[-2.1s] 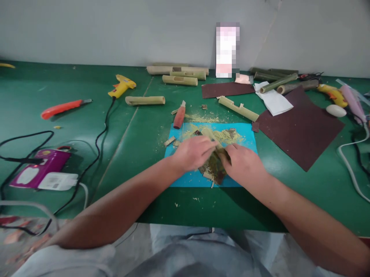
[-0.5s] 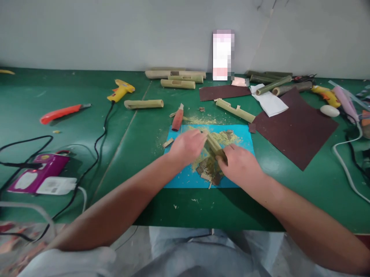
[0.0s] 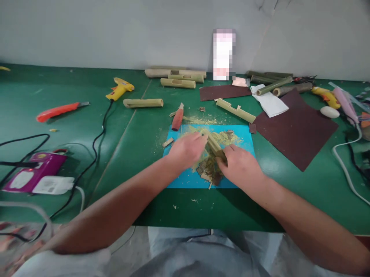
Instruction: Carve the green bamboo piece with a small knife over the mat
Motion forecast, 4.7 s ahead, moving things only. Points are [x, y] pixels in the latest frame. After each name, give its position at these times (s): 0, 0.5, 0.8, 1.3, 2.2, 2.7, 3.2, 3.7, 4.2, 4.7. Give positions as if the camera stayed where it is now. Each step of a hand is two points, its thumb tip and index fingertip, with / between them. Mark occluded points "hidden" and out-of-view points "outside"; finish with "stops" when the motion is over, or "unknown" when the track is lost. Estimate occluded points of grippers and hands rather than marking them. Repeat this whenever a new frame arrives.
small thin dark scraping tool: hidden hidden hidden hidden hidden [205, 136] [201, 140] [200, 143] stops

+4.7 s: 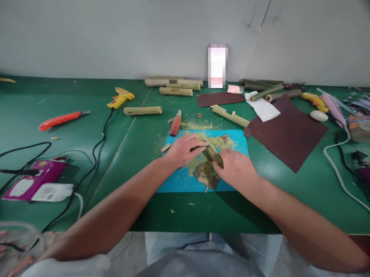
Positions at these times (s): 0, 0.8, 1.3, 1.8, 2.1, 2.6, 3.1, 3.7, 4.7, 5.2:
small thin dark scraping tool: [199, 148] [204, 157] [204, 157] [205, 156] [205, 156] hidden hidden [208, 156] [208, 160] [197, 142]
left hand: [204, 147]/[209, 145] [209, 153]/[210, 154] [207, 147]/[205, 152] [210, 151]/[206, 155] [212, 155]/[211, 158] [214, 158]/[212, 162] [210, 152]/[208, 156] [214, 156]/[213, 159] [210, 154]/[211, 155] [203, 143]/[205, 145]

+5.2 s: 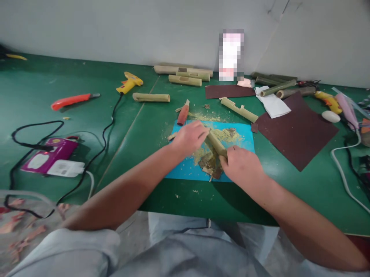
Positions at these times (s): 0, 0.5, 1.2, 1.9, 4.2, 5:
small thin dark scraping tool: [203, 134] [202, 133] [202, 135] [215, 153] hidden hidden
left hand: [210, 135]/[210, 137] [210, 136]/[212, 137] [210, 137]/[211, 139] [216, 146]/[217, 147] unknown

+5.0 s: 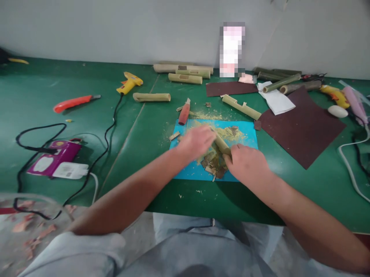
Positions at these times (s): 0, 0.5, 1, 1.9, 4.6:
small thin dark scraping tool: hidden [205, 129] [210, 137] [219, 153] hidden

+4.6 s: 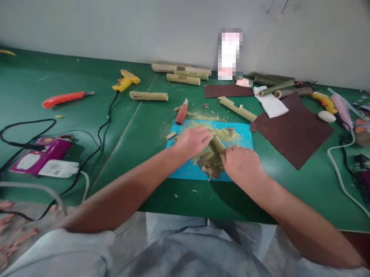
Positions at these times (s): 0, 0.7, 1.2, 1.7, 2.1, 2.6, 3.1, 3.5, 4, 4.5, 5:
small thin dark scraping tool: hidden [203, 131] [208, 140] [213, 150] [204, 130] [206, 134] [205, 133] [205, 132] [208, 139] stops

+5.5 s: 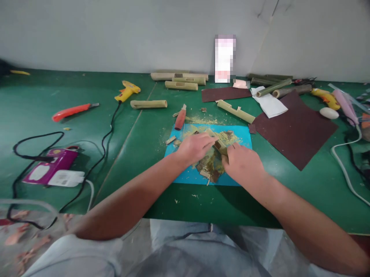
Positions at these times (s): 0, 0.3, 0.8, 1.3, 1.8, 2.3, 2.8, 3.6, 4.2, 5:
small thin dark scraping tool: [209, 143] [207, 136] [206, 135] [207, 137] [208, 139] [210, 144] [209, 143] [205, 135] stops

